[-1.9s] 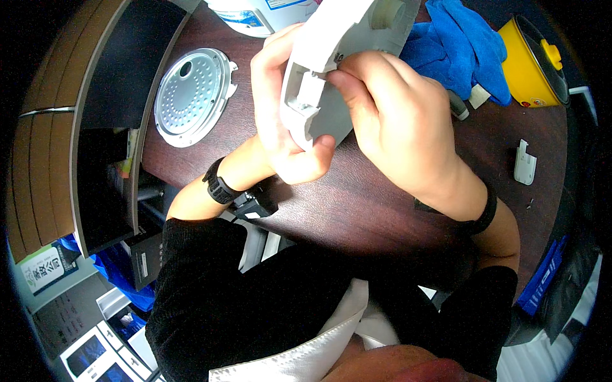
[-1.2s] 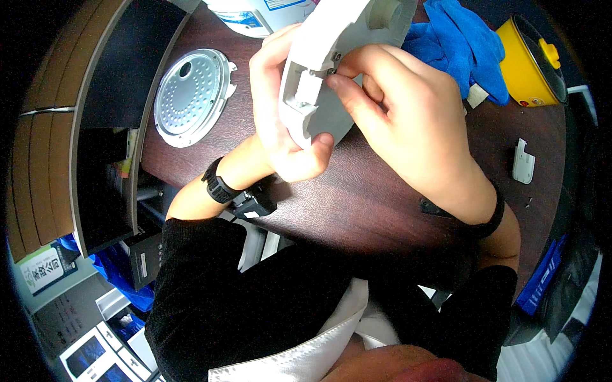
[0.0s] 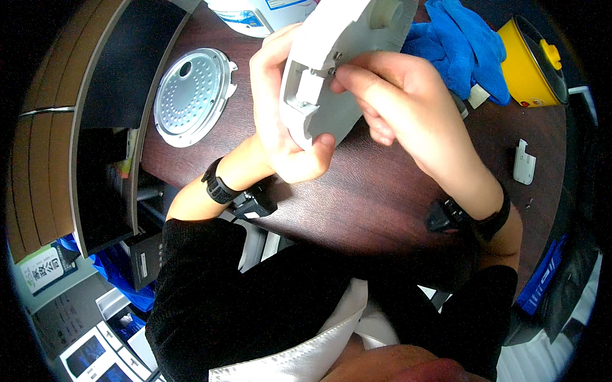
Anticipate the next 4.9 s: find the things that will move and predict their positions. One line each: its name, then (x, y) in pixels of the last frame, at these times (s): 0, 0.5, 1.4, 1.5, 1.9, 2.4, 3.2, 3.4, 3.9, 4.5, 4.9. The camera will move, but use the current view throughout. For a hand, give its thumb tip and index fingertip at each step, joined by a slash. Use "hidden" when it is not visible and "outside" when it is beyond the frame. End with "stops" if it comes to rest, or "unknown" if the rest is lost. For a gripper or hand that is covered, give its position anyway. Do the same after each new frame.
round white plastic cooker lid: (337, 50) (335, 51) (342, 53) (340, 54) (344, 58) (347, 58) (350, 58) (347, 59) (299, 48) (341, 58) (369, 74)
small metal screw: (332, 71) (328, 73) hidden hidden hidden hidden hidden hidden (329, 52) stops
left hand: (332, 141)/(300, 38) (331, 142)/(298, 40) (329, 134)/(302, 40) (325, 127)/(301, 40) (328, 139)/(304, 41) (328, 127)/(318, 30) (334, 131)/(320, 32) (325, 128)/(312, 31) (250, 80)/(258, 31) (261, 78)/(287, 40) (294, 70)/(324, 47)
right hand: (337, 78)/(336, 86) (332, 71)/(330, 76) (338, 81)/(328, 74) (339, 83)/(334, 65) (343, 70)/(330, 93) (347, 84)/(342, 66) (339, 88)/(338, 83) (348, 70)/(332, 97) (448, 24)/(426, 47) (453, 85)/(454, 95) (451, 105)/(451, 122)

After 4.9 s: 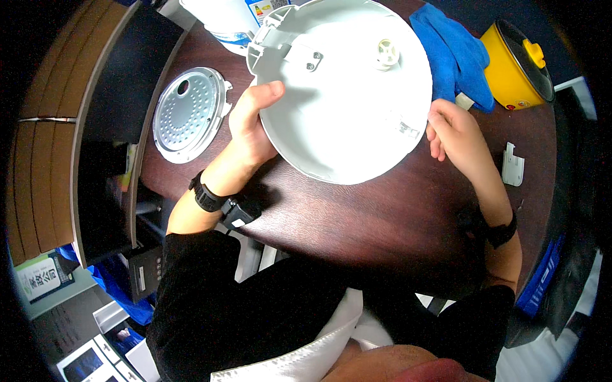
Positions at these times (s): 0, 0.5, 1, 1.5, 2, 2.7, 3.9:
round white plastic cooker lid: (342, 88) (341, 88) (319, 80) (319, 82) (328, 83) stops
small metal screw: (519, 208) (519, 208) (519, 208) (519, 208) (500, 188) (460, 155) (385, 96)
left hand: (273, 87)/(303, 66) (263, 104)/(285, 89) (246, 107)/(248, 99) (237, 98)/(256, 81) (248, 108)/(256, 93) (271, 107)/(297, 73) (271, 108)/(285, 83)
right hand: (429, 111)/(430, 128) (429, 106)/(433, 122) (511, 169)/(506, 166) (520, 222)/(521, 217) (523, 214)/(524, 210) (468, 161)/(468, 155) (388, 100)/(398, 99)

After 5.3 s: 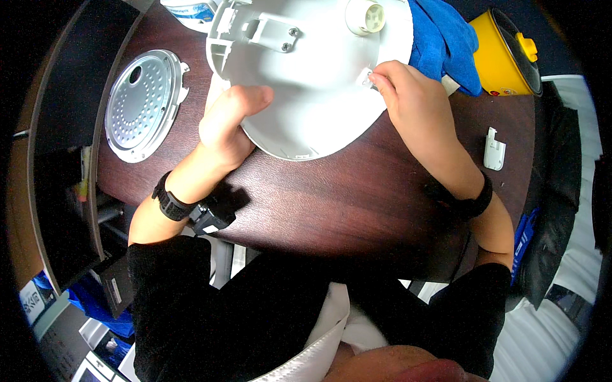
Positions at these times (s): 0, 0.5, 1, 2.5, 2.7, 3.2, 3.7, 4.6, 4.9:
left hand: (260, 97)/(284, 58) (278, 104)/(269, 89) (253, 90)/(276, 54) (260, 93)/(282, 51) (262, 93)/(284, 55) (259, 89)/(281, 53) (257, 97)/(280, 65) (266, 107)/(287, 58) (272, 109)/(291, 58)
right hand: (373, 77)/(384, 77) (372, 72)/(378, 80) (372, 77)/(385, 82) (373, 77)/(383, 84) (372, 75)/(381, 86) (374, 77)/(385, 82) (374, 70)/(372, 85) (373, 73)/(382, 81) (376, 79)/(386, 92)

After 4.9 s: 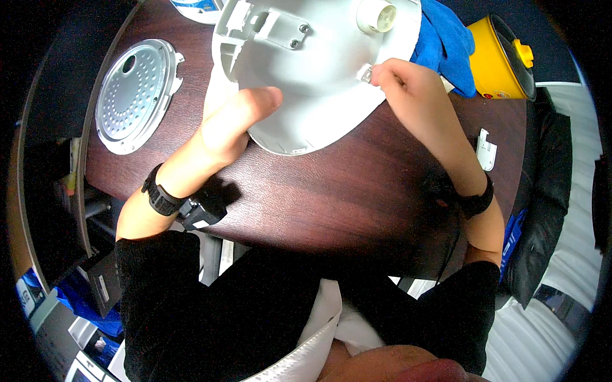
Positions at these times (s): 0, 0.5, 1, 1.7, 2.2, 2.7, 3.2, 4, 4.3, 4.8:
round white plastic cooker lid: (318, 59) (318, 60) (319, 61) (320, 62) (324, 67) (328, 64) (324, 65) (302, 62) (246, 51) (241, 51)
small metal screw: (370, 72) (368, 71) (369, 70) (370, 70) (369, 73) (371, 70) (368, 73) (340, 72) stops
left hand: (274, 97)/(292, 49) (271, 96)/(288, 57) (269, 98)/(279, 48) (271, 114)/(276, 47) (273, 123)/(286, 64) (272, 126)/(287, 63) (270, 123)/(280, 61) (245, 116)/(257, 81) (160, 113)/(181, 84) (157, 114)/(171, 86)
right hand: (373, 76)/(382, 89) (371, 79)/(368, 88) (370, 73)/(379, 73) (369, 72)/(377, 74) (371, 78)/(383, 80) (376, 68)/(374, 84) (371, 76)/(380, 74) (460, 162)/(459, 167) (496, 186)/(500, 188) (487, 172)/(489, 182)

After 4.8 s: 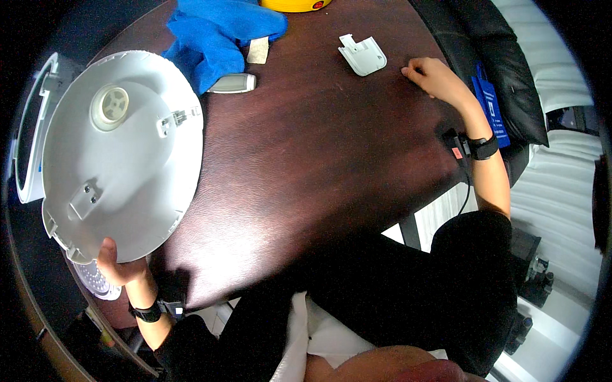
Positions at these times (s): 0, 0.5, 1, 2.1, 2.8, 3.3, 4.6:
round white plastic cooker lid: (122, 155) (125, 153) (128, 170) (140, 162) (137, 163) stops
small metal screw: (403, 74) (401, 71) (406, 74) hidden (175, 136) (175, 135) (170, 138)
left hand: (104, 240)/(101, 214) (124, 241)/(111, 225) (132, 230)/(122, 218) (105, 218)/(114, 185) (101, 213)/(109, 176) (102, 215)/(111, 180) (101, 209)/(107, 177)
right hand: (404, 71)/(415, 77) (407, 73)/(412, 72) (414, 72)/(423, 69) (188, 128)/(195, 122) (188, 126)/(196, 120) (188, 125)/(197, 118) (197, 119)/(206, 115)

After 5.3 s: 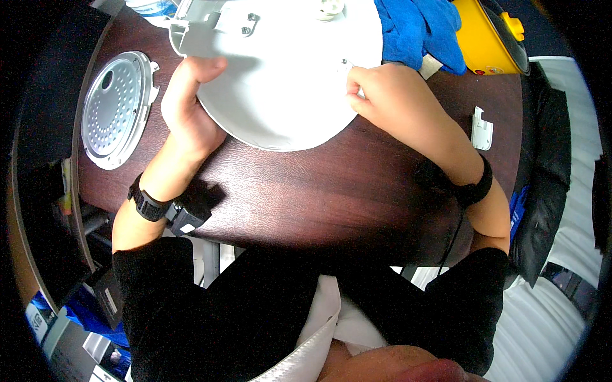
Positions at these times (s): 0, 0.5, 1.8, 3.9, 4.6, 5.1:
right hand: (352, 94)/(361, 90) (352, 77)/(364, 75) (350, 79)/(356, 75) (354, 76)/(359, 71) (354, 75)/(359, 68) (351, 74)/(360, 77)

